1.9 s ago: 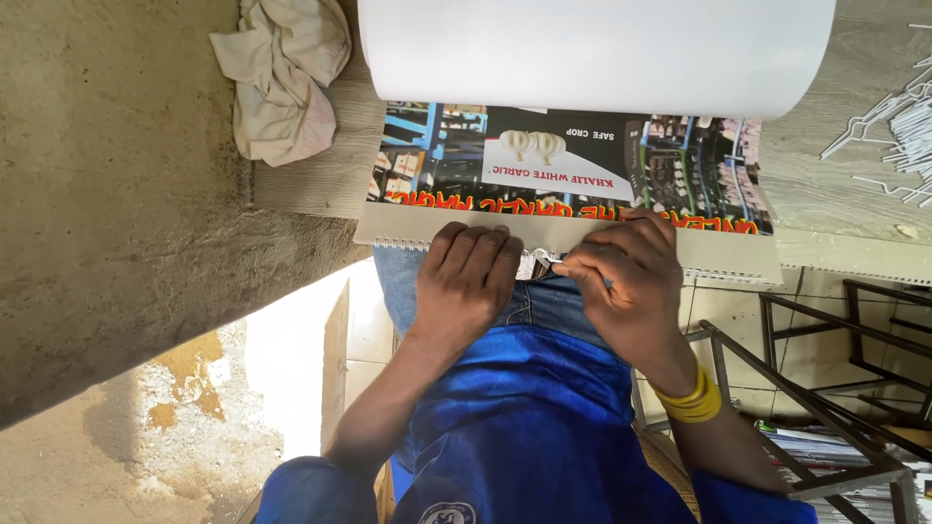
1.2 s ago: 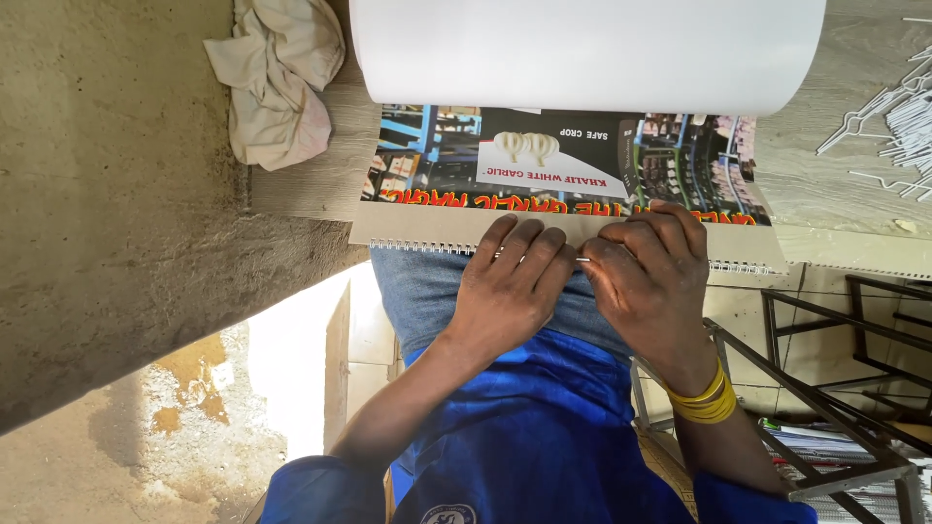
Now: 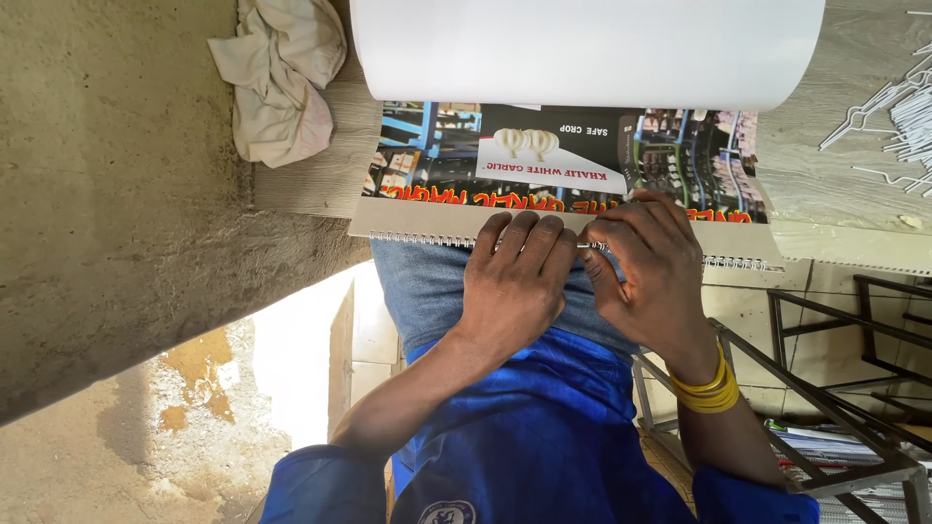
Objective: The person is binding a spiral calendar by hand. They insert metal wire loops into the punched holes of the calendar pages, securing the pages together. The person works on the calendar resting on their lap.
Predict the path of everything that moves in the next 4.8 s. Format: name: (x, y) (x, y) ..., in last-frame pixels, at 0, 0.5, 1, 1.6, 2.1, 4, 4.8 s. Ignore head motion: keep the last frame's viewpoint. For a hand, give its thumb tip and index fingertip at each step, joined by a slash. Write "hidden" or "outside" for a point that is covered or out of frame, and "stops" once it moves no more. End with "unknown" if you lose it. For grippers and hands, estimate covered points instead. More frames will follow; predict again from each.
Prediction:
spiral-bound garlic calendar: (562, 179) (561, 178) (560, 178) (562, 174) (564, 174) (575, 36) (602, 2)
spiral-bound garlic calendar: hidden hidden hidden hidden hidden (562, 140) (574, 121)
left hand: (566, 240)/(567, 238) (575, 241)/(567, 241) (560, 238)/(559, 242) (565, 240)/(556, 244) (573, 236)/(574, 241) (497, 215)/(535, 183) (419, 57)/outside
right hand: (576, 243)/(583, 237) (582, 241)/(587, 246) (595, 243)/(597, 237) (600, 232)/(598, 238) (592, 230)/(598, 245) outside (725, 74)/(778, 10)

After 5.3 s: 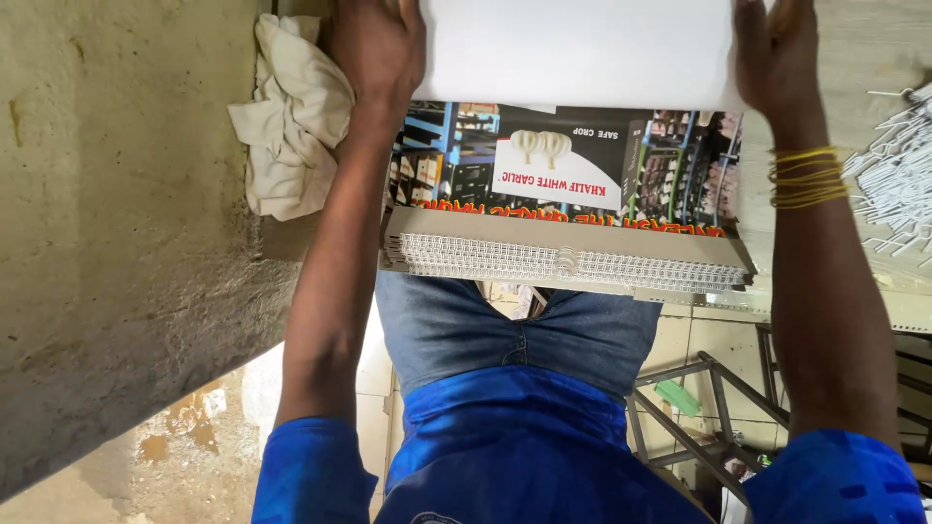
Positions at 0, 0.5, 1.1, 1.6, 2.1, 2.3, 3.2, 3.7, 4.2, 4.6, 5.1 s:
pile of white wire hangers: (897, 172) (897, 172) (897, 172) outside outside outside (843, 149) stops
left hand: outside (510, 117)/(594, 70) (527, 157)/(573, 91) (531, 159)/(570, 95) (543, 158)/(581, 94) (542, 157)/(583, 95) (546, 224)/(556, 183) (508, 249)/(519, 249) (521, 231)/(535, 231) (523, 236)/(532, 236) (532, 230)/(534, 243)

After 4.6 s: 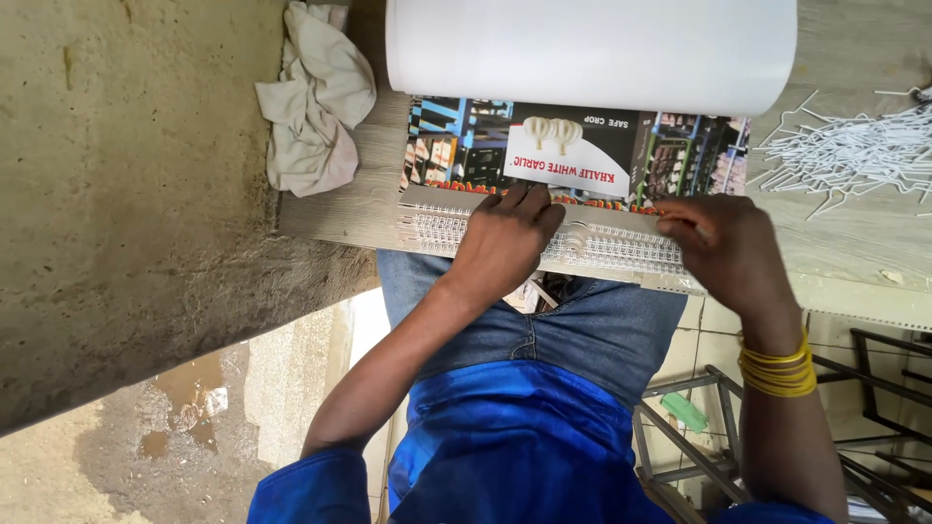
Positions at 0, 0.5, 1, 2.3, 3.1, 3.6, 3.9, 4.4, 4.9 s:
white wire hanger hook: hidden (554, 115) (551, 126) (593, 223) (554, 212) (573, 211) (566, 215) (555, 219) (555, 221)
left hand: (534, 222)/(543, 222) (543, 217)/(545, 230) (539, 219)/(545, 229) (538, 213)/(549, 217) (509, 200)/(518, 203) (539, 193)/(550, 201) (522, 195)/(536, 197) (513, 205)/(518, 209) (510, 201)/(522, 204)
right hand: (661, 221)/(656, 210) (590, 160)/(589, 157) (562, 151)/(581, 144) (614, 223)/(611, 228) (570, 214)/(570, 216) (590, 225)/(598, 213) (590, 225)/(593, 220) (578, 226)/(582, 229) (579, 223)/(583, 227)

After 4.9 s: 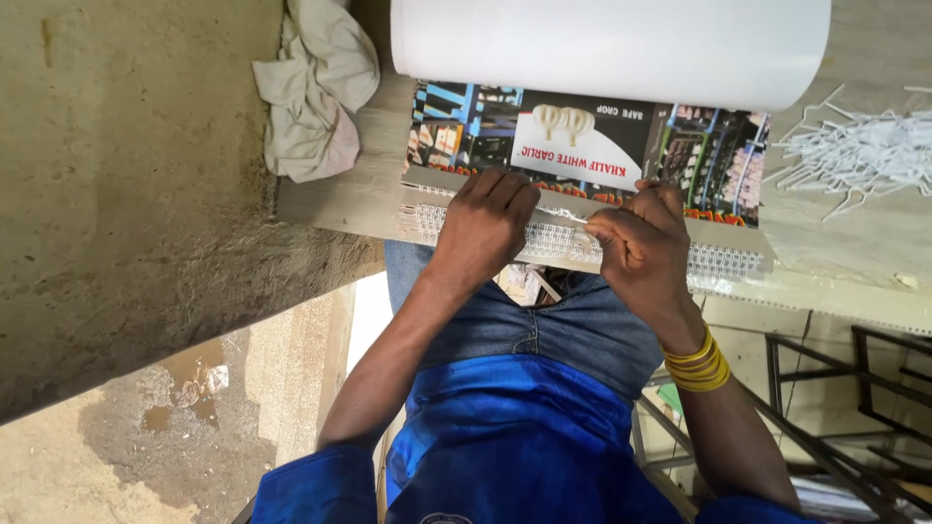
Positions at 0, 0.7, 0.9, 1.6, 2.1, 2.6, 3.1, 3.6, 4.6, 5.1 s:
white wire hanger hook: (564, 213) (614, 217) (612, 216) (565, 210) (615, 219) (625, 218) (605, 212) (569, 215) (575, 198) (617, 212)
left hand: (517, 190)/(529, 193) (590, 205)/(597, 207) (585, 206)/(593, 203) (521, 194)/(530, 198) (528, 211)/(533, 212) (540, 205)/(548, 211) (543, 197)/(551, 207) (508, 194)/(513, 205) (549, 189)/(559, 193) (594, 207)/(602, 209)
right hand: (589, 215)/(593, 219) (609, 215)/(619, 211) (607, 212)/(616, 209) (597, 219)/(598, 213) (649, 225)/(649, 228) (657, 229)/(657, 230) (633, 224)/(635, 223) (602, 224)/(602, 222) (605, 207)/(612, 199) (615, 205)/(618, 196)

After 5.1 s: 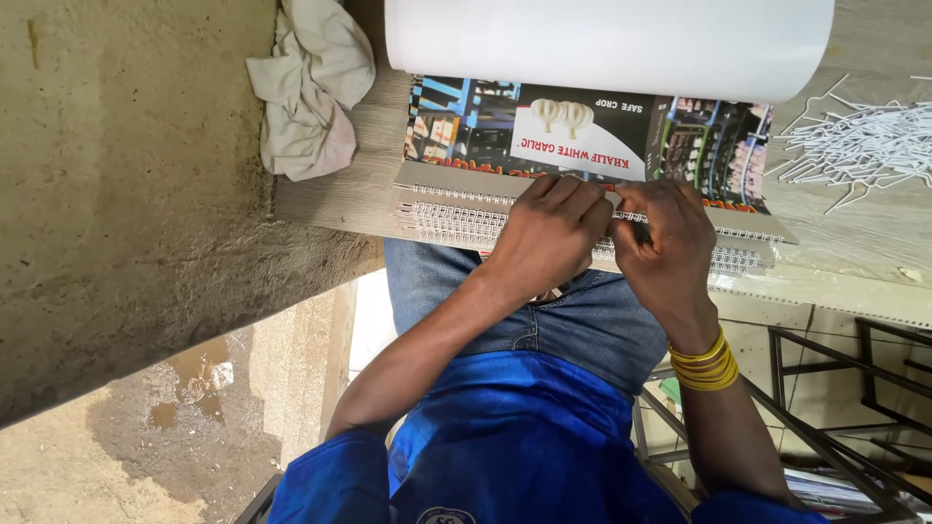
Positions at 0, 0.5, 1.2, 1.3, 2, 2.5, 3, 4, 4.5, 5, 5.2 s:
spiral-bound garlic calendar: (587, 148) (586, 155) (589, 146) (588, 145) (588, 146) (585, 143) (598, 139) (577, 150) (605, 122) (593, 135) (594, 120)
white wire hanger hook: (615, 214) (614, 211) (612, 206) (611, 203) (611, 202) (603, 203) (600, 165) stops
left hand: (592, 209)/(600, 211) (585, 201)/(589, 208) (595, 195)/(590, 198) (595, 192)/(594, 194) (603, 209)/(588, 206) (580, 215)/(586, 198) (597, 240)/(591, 233) (574, 233)/(585, 210) (574, 206)/(600, 158) (568, 209)/(579, 188) (575, 210)/(591, 161)
right hand: (613, 207)/(616, 198) (621, 216)/(630, 199) (625, 206)/(626, 197) (625, 205)/(628, 196) (622, 207)/(617, 201) (624, 206)/(624, 198) (639, 196)/(642, 185) (838, 210)/(855, 226) (918, 229)/(927, 228) (649, 217)/(636, 207) (645, 215)/(671, 164)

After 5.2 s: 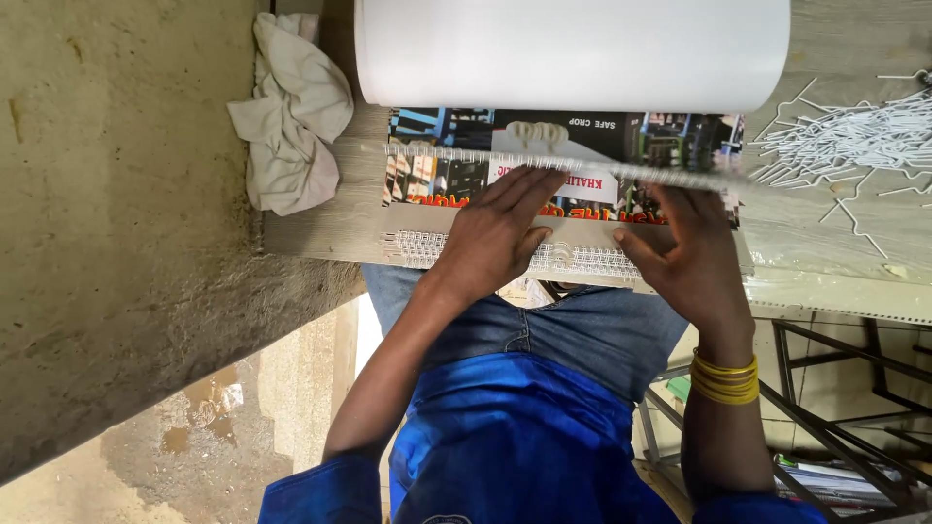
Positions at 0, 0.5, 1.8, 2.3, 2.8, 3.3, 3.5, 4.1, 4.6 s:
spiral-bound garlic calendar: (562, 143) (557, 139) (557, 160) (557, 163) (555, 165) (555, 164) (554, 155) stops
white wire hanger hook: hidden hidden (599, 247) (580, 245) (606, 236) (581, 243) (560, 235) (547, 225) (589, 234)
left hand: (551, 230)/(563, 183) (549, 234)/(555, 174) (531, 232)/(510, 239) (528, 235)/(524, 238) (519, 227)/(528, 230) (523, 223)/(524, 241) (518, 215)/(520, 227) (519, 216)/(525, 215) (560, 229)/(570, 225)
right hand: (619, 232)/(640, 180) (598, 196)/(606, 193) (625, 242)/(619, 240) (596, 247)/(596, 246) (624, 239)/(623, 234) (596, 253)/(593, 246) (576, 242)/(575, 238) (570, 236)/(576, 216) (580, 230)/(588, 224)

